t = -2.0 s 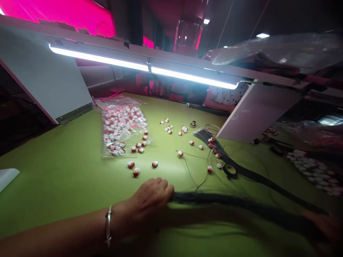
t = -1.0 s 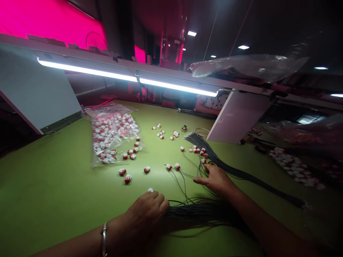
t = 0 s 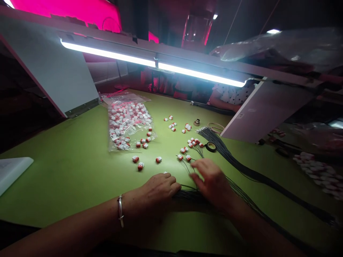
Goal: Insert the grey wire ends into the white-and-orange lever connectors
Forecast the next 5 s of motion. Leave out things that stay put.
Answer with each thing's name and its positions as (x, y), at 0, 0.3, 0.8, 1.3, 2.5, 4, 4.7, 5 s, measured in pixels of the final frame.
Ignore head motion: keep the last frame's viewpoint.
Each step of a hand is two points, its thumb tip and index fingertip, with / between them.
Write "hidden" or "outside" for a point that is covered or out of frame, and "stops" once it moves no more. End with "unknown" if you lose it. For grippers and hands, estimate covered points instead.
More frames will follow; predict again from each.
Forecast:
bundle of grey wires: (201, 196) (223, 200) (214, 202) (213, 203) (219, 204) (214, 197) stops
white-and-orange lever connector: (140, 166) (140, 166) (140, 166) (140, 166) (140, 166) (160, 185) (166, 189) (166, 186)
grey wire with metal tip: hidden hidden hidden hidden (175, 195) (176, 182) (174, 189) (175, 188)
left hand: (172, 196)/(177, 195) (158, 189)/(176, 174) (164, 180)/(171, 176) (167, 178)/(175, 174) (143, 186)/(149, 179) (166, 183)/(165, 179) (168, 186)/(168, 188) (166, 183)/(166, 182)
right hand: (192, 174)/(190, 168) (185, 202)/(178, 198) (184, 212)/(178, 217) (185, 203)/(176, 209) (180, 196)/(179, 198) (178, 186)/(183, 188) (176, 191)/(178, 196) (177, 187)/(182, 195)

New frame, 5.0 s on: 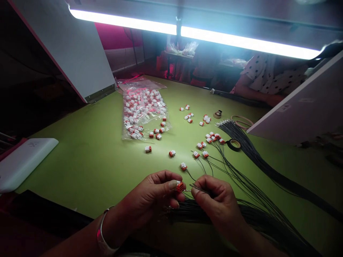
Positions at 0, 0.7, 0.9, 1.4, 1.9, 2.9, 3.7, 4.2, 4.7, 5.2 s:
white-and-orange lever connector: (180, 186) (182, 192) (183, 194) (184, 195) (185, 198) (179, 174) stops
white-and-orange lever connector: (148, 149) (148, 149) (148, 149) (148, 149) (148, 149) (148, 149) (177, 184) (180, 189) (179, 190) (182, 194)
grey wire with metal tip: (191, 191) (191, 195) (189, 196) (190, 197) (189, 200) (186, 180) stops
grey wire with metal tip: hidden hidden hidden hidden hidden (189, 181) (187, 188) (186, 190) (188, 193) (187, 196)
left hand: (181, 184)/(181, 182) (183, 193)/(179, 189) (183, 201)/(179, 193) (186, 203)/(182, 196) (187, 208)/(182, 201) (152, 152)/(151, 146) (180, 184)/(180, 181) (184, 190)/(180, 188) (184, 193)/(180, 188) (186, 198)/(181, 192)
right hand: (193, 189)/(199, 201) (192, 189)/(202, 203) (191, 192)/(201, 205) (190, 191)/(195, 204) (190, 198)/(193, 211) (191, 182)/(192, 186) (187, 188)/(192, 196) (191, 196)/(191, 204) (190, 191)/(194, 202) (191, 199)/(192, 208)

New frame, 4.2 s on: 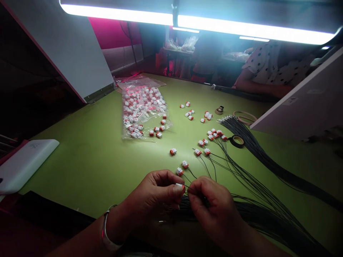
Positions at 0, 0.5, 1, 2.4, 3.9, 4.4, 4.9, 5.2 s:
white-and-orange lever connector: (181, 188) (180, 190) (183, 194) (180, 169) stops
white-and-orange lever connector: (173, 151) (173, 151) (173, 151) (173, 152) (180, 182) (181, 183) (182, 185) (182, 186)
grey wire with metal tip: (188, 188) (189, 191) (189, 194) (195, 174) hidden hidden hidden hidden
grey wire with metal tip: hidden hidden hidden (204, 160) (188, 189) stops
left hand: (185, 189)/(182, 186) (185, 192)/(181, 187) (187, 198)/(183, 190) (181, 157)/(180, 143) (182, 181)/(180, 178) (181, 182)/(178, 179) (182, 184)/(179, 182) (182, 186)/(178, 182)
right hand: (193, 195)/(193, 203) (192, 190)/(196, 201) (193, 198)/(194, 207) (207, 169)/(206, 166) (191, 190)/(195, 200) (190, 187)/(192, 198) (194, 190)/(195, 199) (196, 193)/(195, 203)

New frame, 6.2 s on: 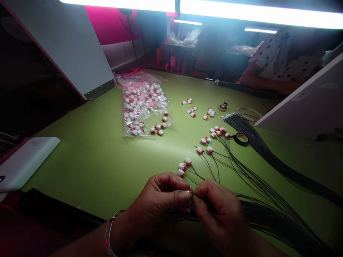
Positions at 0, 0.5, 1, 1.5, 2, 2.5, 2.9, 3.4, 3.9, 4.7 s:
bundle of grey wires: (251, 213) (251, 213) (251, 213) (251, 213) (227, 215) (241, 218) (244, 218) (272, 223) outside (234, 159)
bunch of wired lever connectors: (217, 133) (217, 133) (217, 133) (217, 133) (217, 133) (217, 133) (217, 133) (225, 147) (176, 208) (182, 204)
white-and-orange lever connector: (189, 193) (190, 195) (188, 172) (180, 167) (180, 167) (180, 167) (180, 167) hidden hidden hidden
grey wire with metal tip: (193, 195) (193, 196) (196, 174) (193, 175) hidden hidden hidden hidden hidden hidden
left hand: (191, 196)/(184, 191) (191, 198)/(184, 193) (183, 179)/(181, 169) (160, 175)/(158, 157) (184, 229)/(191, 203) (175, 213)/(183, 218) (179, 219)/(184, 229) (226, 231)/(212, 237) (229, 197)/(226, 200) (207, 196)/(213, 175)
right hand: (197, 197)/(198, 209) (196, 199)/(196, 210) (202, 176)/(200, 178) (217, 187)/(212, 172) (237, 211)/(230, 189) (256, 208)/(257, 185) (247, 193)/(252, 167) (263, 220)/(251, 212) (267, 241)/(253, 189) (216, 157)/(221, 162)

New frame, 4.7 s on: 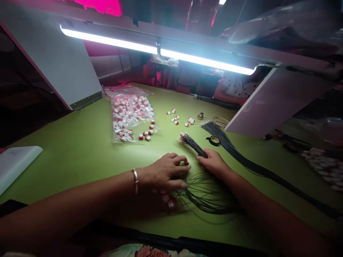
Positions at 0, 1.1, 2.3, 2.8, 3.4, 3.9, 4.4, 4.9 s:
bundle of grey wires: (209, 157) (208, 178) stops
bunch of wired lever connectors: (167, 194) hidden (148, 204) stops
white-and-orange lever connector: hidden hidden (159, 162) (159, 171) (161, 171) (163, 173) stops
grey wire with metal tip: hidden (175, 206) (166, 161) (163, 167) stops
left hand: (186, 185)/(192, 170) (175, 246)/(176, 221) (160, 160)/(159, 158) (162, 166)/(160, 164) (162, 169)/(163, 166) (162, 171)/(162, 168) (163, 171)/(162, 169) (165, 174)/(163, 173)
right hand: (196, 157)/(199, 160) (185, 203)/(182, 204) (172, 165)/(176, 171) (169, 174)/(172, 181) (169, 174)/(170, 181) (170, 177)/(171, 185) (168, 173)/(175, 182) (168, 175)/(175, 181)

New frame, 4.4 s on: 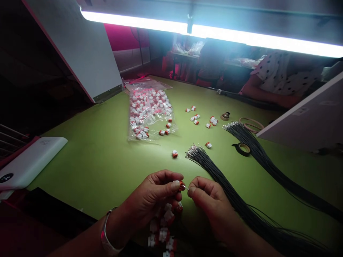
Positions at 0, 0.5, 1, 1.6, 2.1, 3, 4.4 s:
bundle of grey wires: (232, 194) (232, 194) (232, 194) (232, 194) (232, 194) (228, 182) (241, 199)
white-and-orange lever connector: (175, 153) (175, 153) (175, 153) (175, 153) (175, 153) (175, 153) (182, 177)
left hand: (182, 184)/(180, 179) (184, 190)/(181, 185) (186, 193)/(181, 189) (185, 190)/(181, 188) (183, 191)/(180, 189) (183, 182)/(182, 185) (185, 171)/(184, 169)
right hand: (188, 188)/(195, 200) (188, 190)/(196, 199) (186, 191)/(196, 201) (187, 187)/(193, 200) (188, 191)/(194, 204) (211, 167)/(208, 172) (194, 176)/(202, 186)

